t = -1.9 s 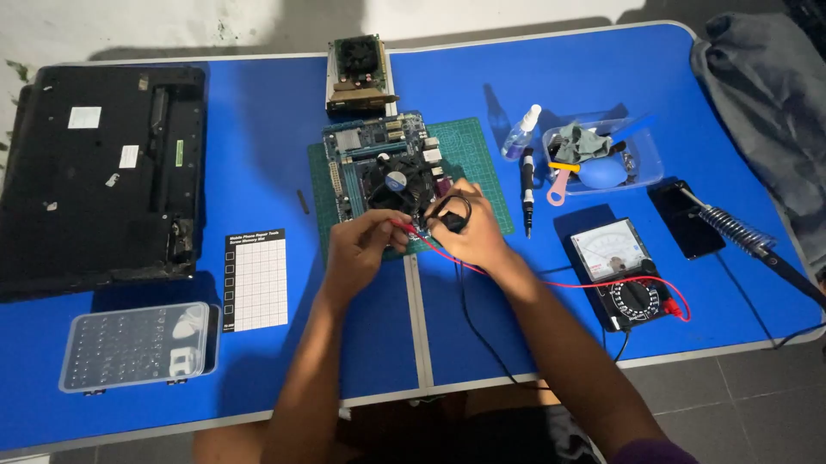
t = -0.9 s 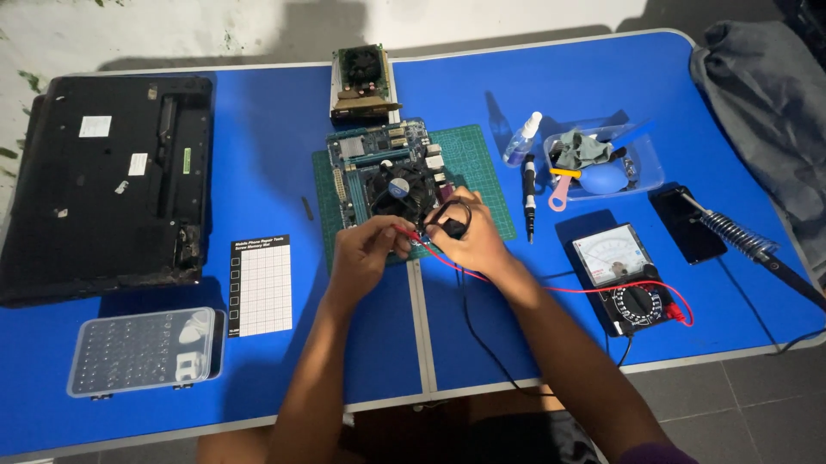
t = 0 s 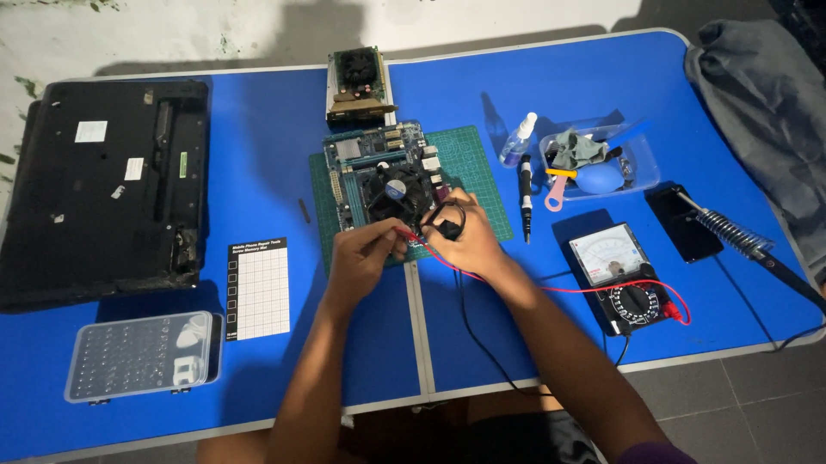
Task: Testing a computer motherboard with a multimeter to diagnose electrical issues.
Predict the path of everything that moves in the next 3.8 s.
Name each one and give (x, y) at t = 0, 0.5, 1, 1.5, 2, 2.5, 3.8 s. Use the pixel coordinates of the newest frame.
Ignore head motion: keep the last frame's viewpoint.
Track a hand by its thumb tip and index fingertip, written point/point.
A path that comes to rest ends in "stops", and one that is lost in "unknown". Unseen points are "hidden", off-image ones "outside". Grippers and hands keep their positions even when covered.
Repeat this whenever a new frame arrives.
red multimeter probe with lead: (404, 235) (404, 236) (404, 235) (394, 232) (369, 227) (366, 226) (384, 232)
left hand: (394, 231)/(408, 226) (393, 231)/(407, 225) (396, 232)/(408, 228) (381, 227)/(397, 225) (362, 221)/(375, 225) (361, 224)/(374, 229) (377, 228)/(390, 230)

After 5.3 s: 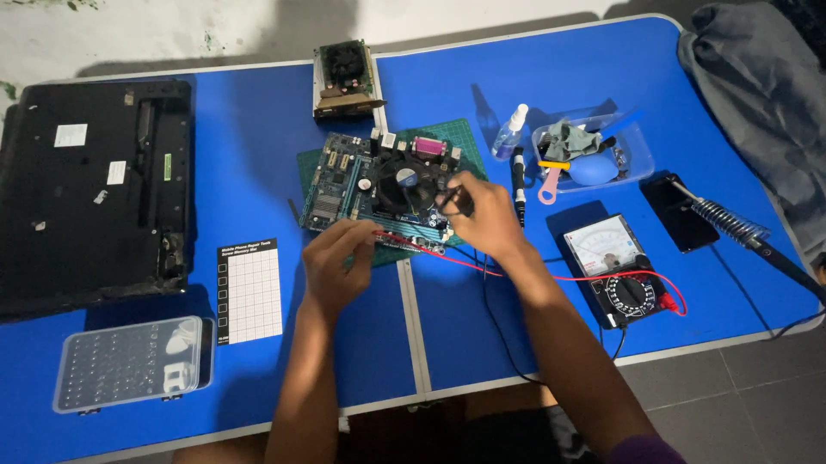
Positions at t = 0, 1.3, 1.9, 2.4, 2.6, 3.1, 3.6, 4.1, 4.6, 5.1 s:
left hand: (376, 228)/(385, 233) (375, 223)/(393, 221) stops
right hand: (447, 203)/(446, 187) (453, 216)/(453, 186) (437, 204)/(436, 207) (426, 210)/(424, 207) stops

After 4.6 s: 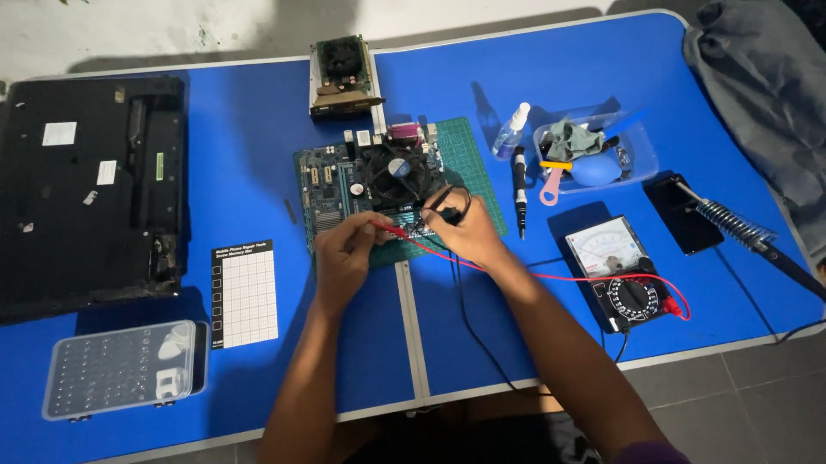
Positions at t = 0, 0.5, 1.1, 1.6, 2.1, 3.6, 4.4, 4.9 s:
left hand: (370, 220)/(384, 219) (372, 220)/(386, 221) (376, 221)/(390, 220) (381, 226)/(398, 221) stops

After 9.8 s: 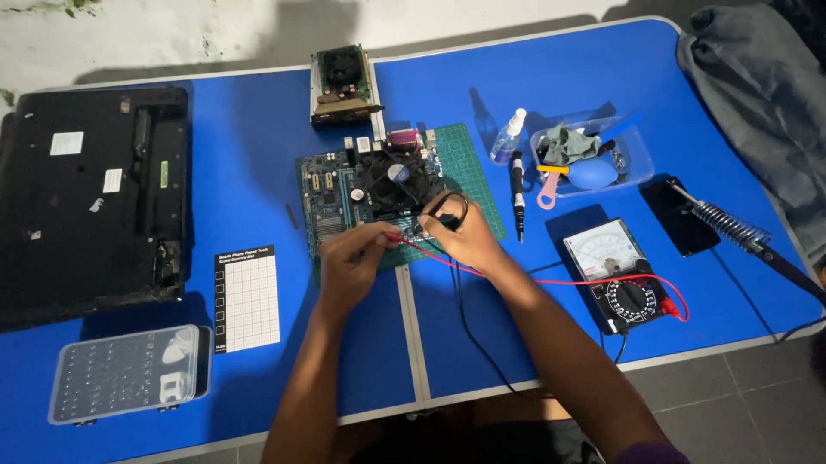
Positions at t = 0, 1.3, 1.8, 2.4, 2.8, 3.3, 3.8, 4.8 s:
red multimeter probe with lead: (392, 237) (396, 236) (397, 236) (396, 237) (397, 238) (404, 239) (410, 240) (411, 241)
black multimeter probe with lead: (445, 222) (445, 222) (444, 224) (444, 223) (453, 217) stops
left hand: (383, 231)/(400, 229) (388, 232)/(405, 231) (389, 232)/(404, 231) (388, 233)/(403, 233) (389, 233)/(406, 233) (398, 237)/(413, 234) stops
right hand: (422, 216)/(420, 225) (421, 215)/(417, 220) (418, 218)/(414, 221) (419, 218)/(415, 225) (426, 212)/(427, 222) (437, 209)/(441, 218) stops

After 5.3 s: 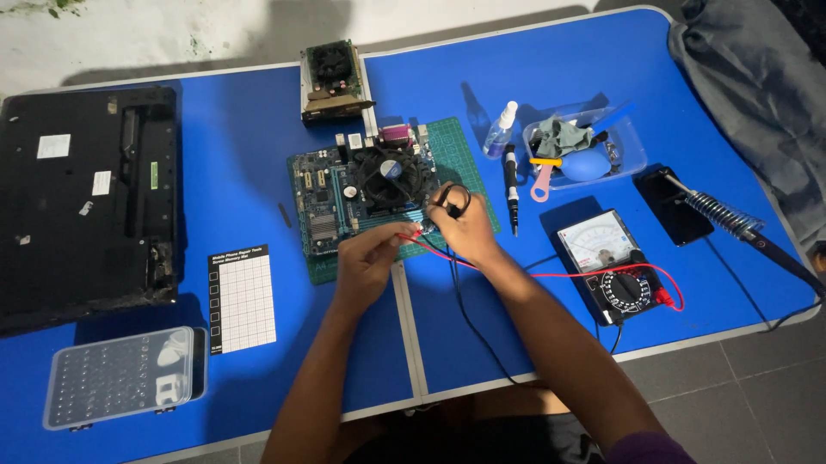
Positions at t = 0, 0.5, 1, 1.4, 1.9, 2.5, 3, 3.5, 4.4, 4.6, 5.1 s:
red multimeter probe with lead: (407, 236) (408, 238) (408, 238) (415, 239) (417, 239) (417, 242) (421, 242) (423, 240) stops
left hand: (399, 233)/(414, 227) (399, 233)/(414, 229) (398, 233)/(415, 230) (406, 236)/(421, 231) (407, 237)/(422, 232) (413, 239)/(426, 235) (415, 240)/(428, 237) (415, 238)/(428, 231) (412, 231)/(427, 225) stops

